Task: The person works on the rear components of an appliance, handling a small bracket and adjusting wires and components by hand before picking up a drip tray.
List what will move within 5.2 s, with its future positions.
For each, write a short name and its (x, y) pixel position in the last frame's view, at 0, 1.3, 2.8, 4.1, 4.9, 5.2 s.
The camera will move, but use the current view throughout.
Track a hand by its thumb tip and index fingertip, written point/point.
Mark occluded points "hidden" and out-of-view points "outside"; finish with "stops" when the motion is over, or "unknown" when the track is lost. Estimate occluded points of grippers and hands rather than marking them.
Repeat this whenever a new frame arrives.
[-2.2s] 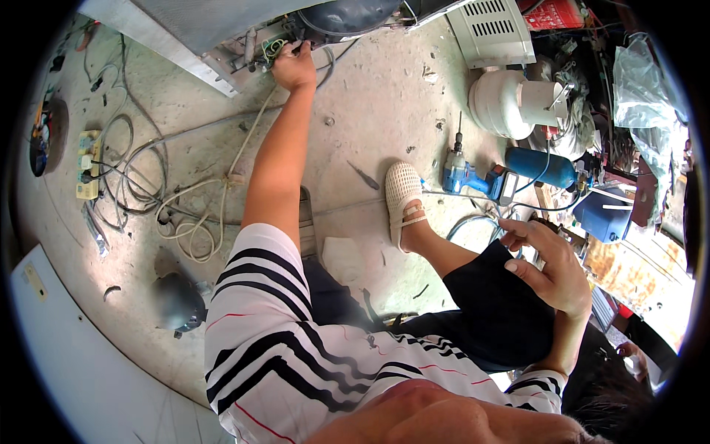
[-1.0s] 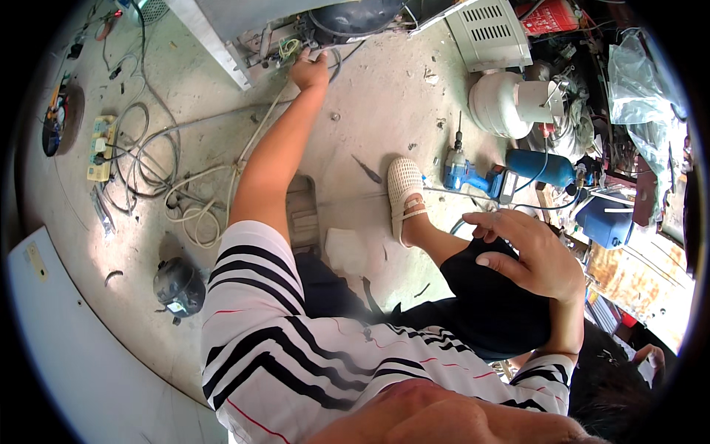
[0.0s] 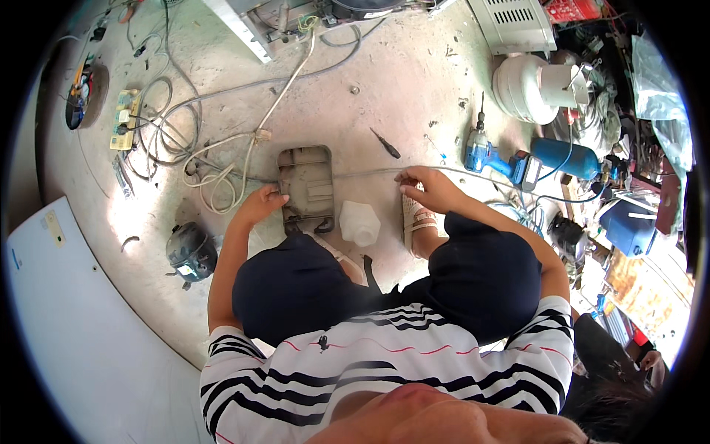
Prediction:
dark plastic drip tray: (306, 186) (362, 81) (353, 94) (171, 331) (174, 301) (174, 301)
left hand: (285, 199)/(276, 191) (355, 105)/(356, 98) (314, 129)/(310, 127) (189, 356)/(200, 345) (203, 329)/(205, 338) (200, 320)/(201, 324)
right hand: (405, 191)/(400, 182) (401, 141)/(410, 110) (414, 125)/(408, 107) (373, 142)/(367, 120) (403, 234)/(406, 214) (362, 268)/(361, 255)

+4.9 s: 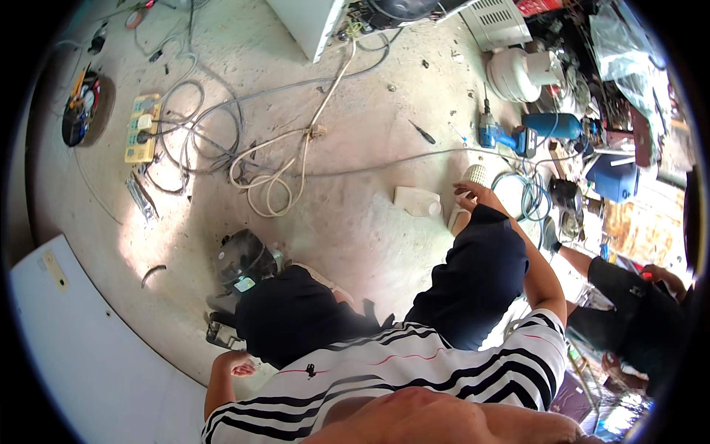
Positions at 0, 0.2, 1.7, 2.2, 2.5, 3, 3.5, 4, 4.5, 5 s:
white plastic bottle: (417, 202) (417, 202) (417, 202) (417, 202) (417, 202) (419, 203) (388, 95) (382, 103) stops
blue-handled screwdriver: (463, 138) (463, 138) (465, 122) (421, 124) (431, 185) (434, 192) (437, 200) stops
black pointed hand tool: (423, 133) (423, 133) (423, 133) (422, 132) (429, 188) (425, 198) (421, 209) stops
left hand: (253, 357)/(255, 367) (248, 347)/(248, 352) (374, 274)/(369, 234) (379, 294)/(375, 253) (379, 296)/(383, 253) (396, 294)/(396, 252) (402, 299)/(403, 261) (402, 307)/(409, 268) (408, 284)/(417, 252) (409, 353)/(402, 342)
right hand: (458, 203)/(454, 187) (425, 244)/(419, 234) (466, 133)/(470, 128) (420, 141)/(426, 132) (432, 196)/(433, 185) (424, 218)/(423, 189) (377, 110)/(398, 82) (378, 221)/(370, 204) (455, 228)/(457, 193) (396, 275)/(397, 247)

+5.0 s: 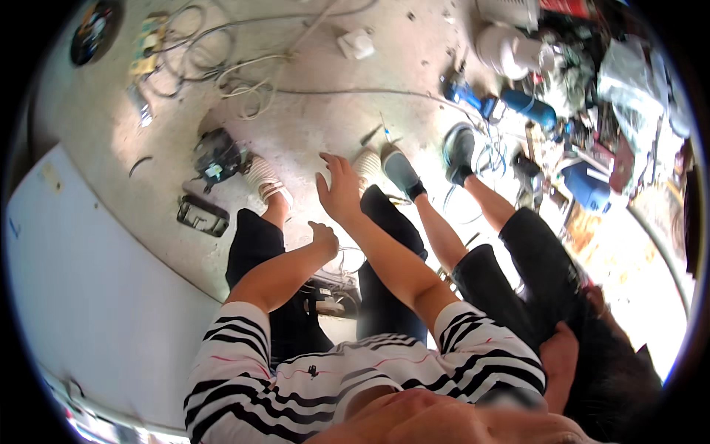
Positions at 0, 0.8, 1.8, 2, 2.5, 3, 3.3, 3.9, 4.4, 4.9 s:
left hand: (329, 250)/(326, 240) (221, 304)/(216, 294) (190, 288)/(181, 273) (143, 273)/(133, 254) (111, 169)/(109, 138) (101, 135)/(103, 118) (94, 126)/(96, 116) (84, 124)/(87, 117) (80, 117)/(86, 113) (80, 119)/(85, 115)
right hand: (321, 178)/(326, 158) (386, 240)/(394, 215) (380, 193)/(378, 186) (368, 183)/(366, 176) (361, 163)/(360, 162) (187, 114)/(192, 109) (134, 82)/(139, 79) (115, 39)/(119, 38) (113, 49)/(116, 46) (111, 60)/(113, 57)

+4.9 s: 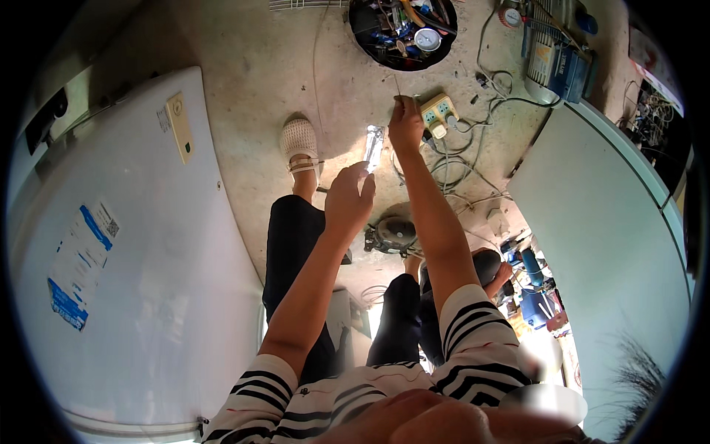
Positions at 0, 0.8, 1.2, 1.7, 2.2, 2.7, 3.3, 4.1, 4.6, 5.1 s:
thin metal rod: (397, 89) (439, 112) (474, 207) (509, 239) (499, 240) hidden hidden hidden hidden hidden
left hand: (371, 178)/(365, 164) (383, 189)/(378, 175) (386, 205)/(384, 194) (365, 252)/(362, 244) (374, 259)/(370, 251) (386, 262)/(387, 249) (331, 224)/(322, 201) (435, 302)/(447, 276) (388, 206)/(372, 193) (411, 234)/(401, 215)
right hand: (399, 100)/(399, 95) (443, 135)/(443, 137) (464, 214)/(462, 220) (501, 239)/(498, 240) (500, 243)/(496, 238) (435, 270)/(435, 261) (425, 355)/(421, 349) (438, 360)/(437, 351) (365, 343)/(359, 340) (406, 358)/(403, 351)

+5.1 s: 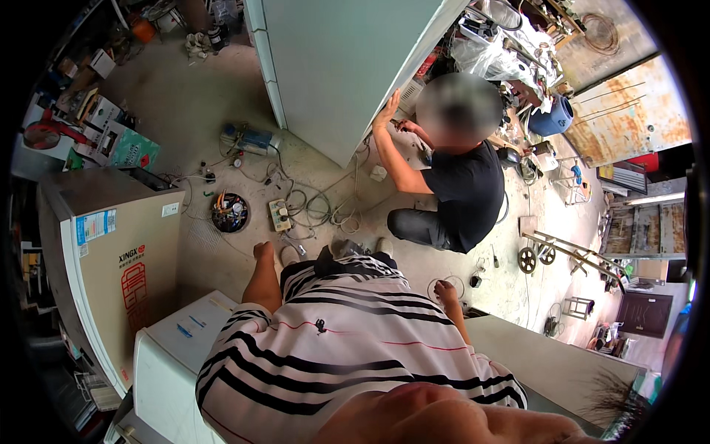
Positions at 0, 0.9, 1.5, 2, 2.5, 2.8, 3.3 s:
left hand: (266, 245)/(263, 246) (254, 248)/(256, 253) (248, 247)/(246, 252) (257, 250)/(258, 255) (252, 247)/(249, 253) (256, 245)/(254, 252) (261, 252)/(257, 254)
right hand: (431, 280)/(430, 281) (418, 286)/(417, 286) (414, 286)/(412, 287) (417, 289)/(415, 291) (417, 287)/(414, 290) (419, 288)/(416, 291) (431, 280)/(429, 282)

